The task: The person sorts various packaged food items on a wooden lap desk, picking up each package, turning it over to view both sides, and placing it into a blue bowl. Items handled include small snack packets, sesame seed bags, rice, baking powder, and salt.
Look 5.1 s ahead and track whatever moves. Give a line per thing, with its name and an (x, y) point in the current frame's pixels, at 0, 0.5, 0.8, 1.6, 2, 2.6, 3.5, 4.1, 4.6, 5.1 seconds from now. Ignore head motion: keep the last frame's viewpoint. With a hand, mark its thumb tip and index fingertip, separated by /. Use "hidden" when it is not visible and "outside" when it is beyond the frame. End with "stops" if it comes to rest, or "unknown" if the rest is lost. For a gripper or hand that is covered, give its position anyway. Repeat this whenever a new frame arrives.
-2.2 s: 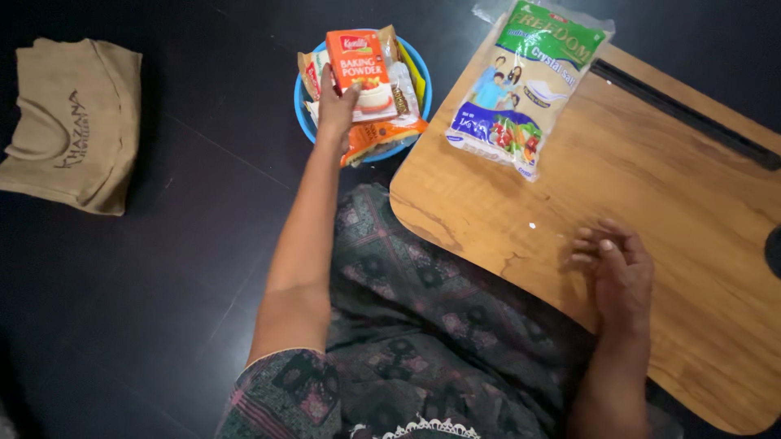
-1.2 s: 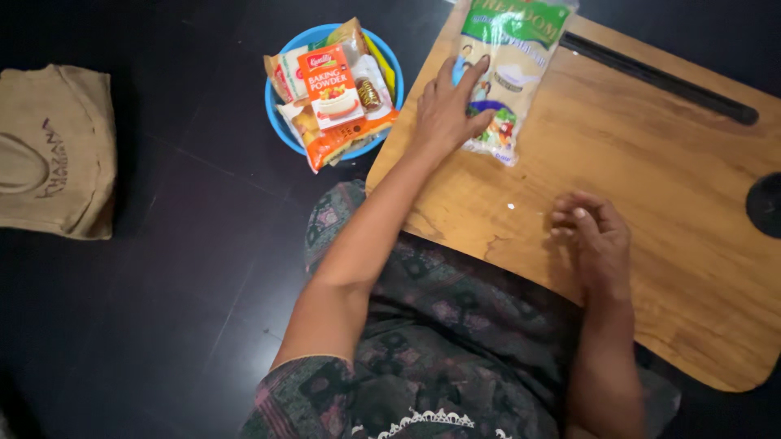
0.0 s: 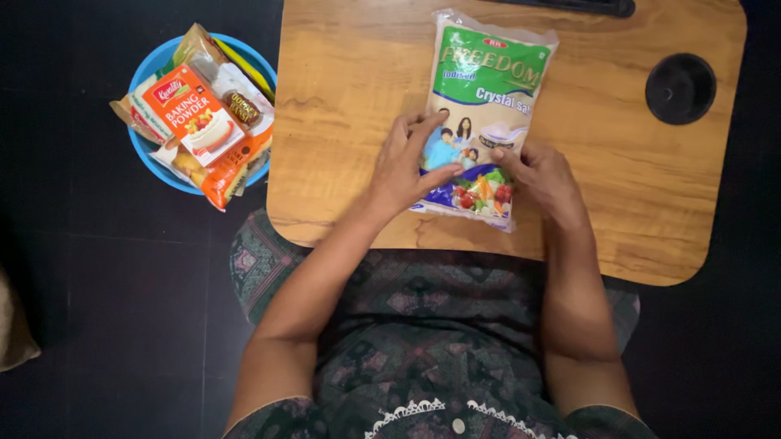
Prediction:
green and blue crystal salt bag: (482, 119) (610, 161) (503, 155) (499, 138) (498, 150) (471, 143) (496, 162) (633, 87) (653, 59) (659, 62)
left hand: (460, 169)/(442, 114) (450, 138)/(443, 112) (444, 129)/(445, 112) (462, 155)/(450, 110) (464, 161)/(440, 97) (440, 168)/(447, 136) (423, 166)/(412, 120) (423, 163)/(426, 129) (424, 170)/(429, 138) (425, 168)/(429, 138)
right hand: (500, 154)/(500, 159) (605, 170)/(595, 164) (471, 173)/(483, 167) (515, 156)/(528, 132) (524, 165)/(536, 131) (510, 166)/(506, 128) (516, 163)/(528, 128) (571, 108)/(589, 71) (595, 73)/(618, 39) (611, 68)/(640, 40)

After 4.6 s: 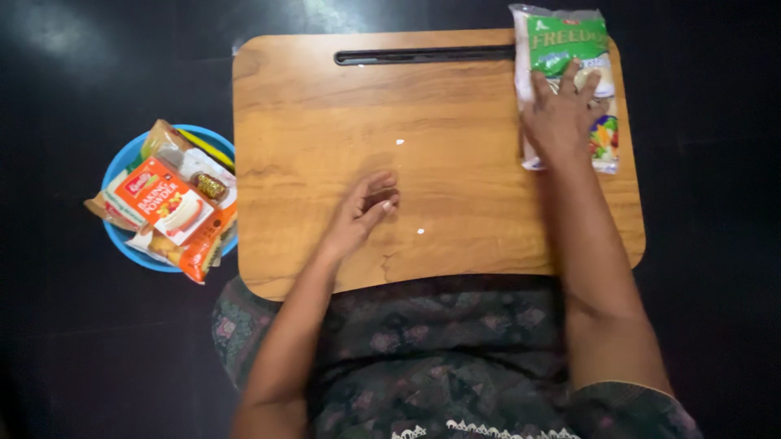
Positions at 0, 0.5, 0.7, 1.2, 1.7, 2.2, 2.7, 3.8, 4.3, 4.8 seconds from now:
green and blue crystal salt bag: (566, 89) (574, 90) (570, 95) (558, 104) stops
orange baking powder box: (165, 200) (165, 200) (165, 200) (165, 200) (163, 186) (182, 181) (153, 179) (459, 120) (485, 96) (475, 100)
orange and white kesari rawa packet: (199, 227) (199, 227) (199, 227) (199, 227) (199, 227) (199, 227) (199, 227) (199, 227) (187, 207) (196, 219)
left hand: (386, 207)/(387, 177) (387, 204)/(387, 176) (397, 201)/(397, 175) (402, 190)/(402, 164) (218, 174)/(171, 167) (192, 189)/(151, 199) (206, 177)/(132, 182) (279, 185)/(268, 160) (216, 225)/(172, 209) (209, 214)/(177, 219)
right hand: (523, 104)/(537, 74) (536, 98)/(556, 73) (529, 109)/(556, 74) (492, 162)/(515, 134) (442, 192)/(454, 163) (441, 190)/(450, 161) (439, 191)/(448, 161) (432, 188)/(428, 166) (460, 168)/(470, 138) (466, 173)/(480, 138)

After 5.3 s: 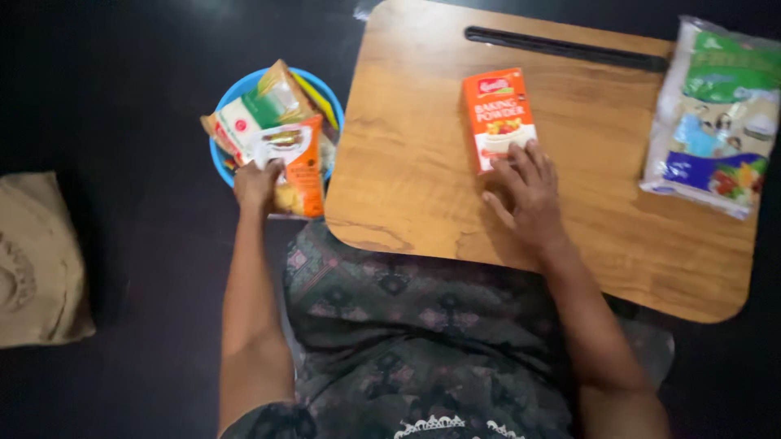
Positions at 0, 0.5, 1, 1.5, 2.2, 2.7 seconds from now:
orange and white kesari rawa packet: (288, 168) (352, 119) (620, 93) (610, 107) (616, 104) (615, 99)
left hand: (282, 161)/(268, 162) (310, 141)/(305, 132) (579, 92)/(559, 66) (566, 154)/(574, 113) (482, 155)/(479, 113) (482, 154)/(477, 113)
right hand: (490, 193)/(500, 162) (480, 240)/(493, 186) (608, 151)/(647, 123) (582, 168)/(602, 139) (540, 147)/(551, 109) (547, 129)/(582, 84)

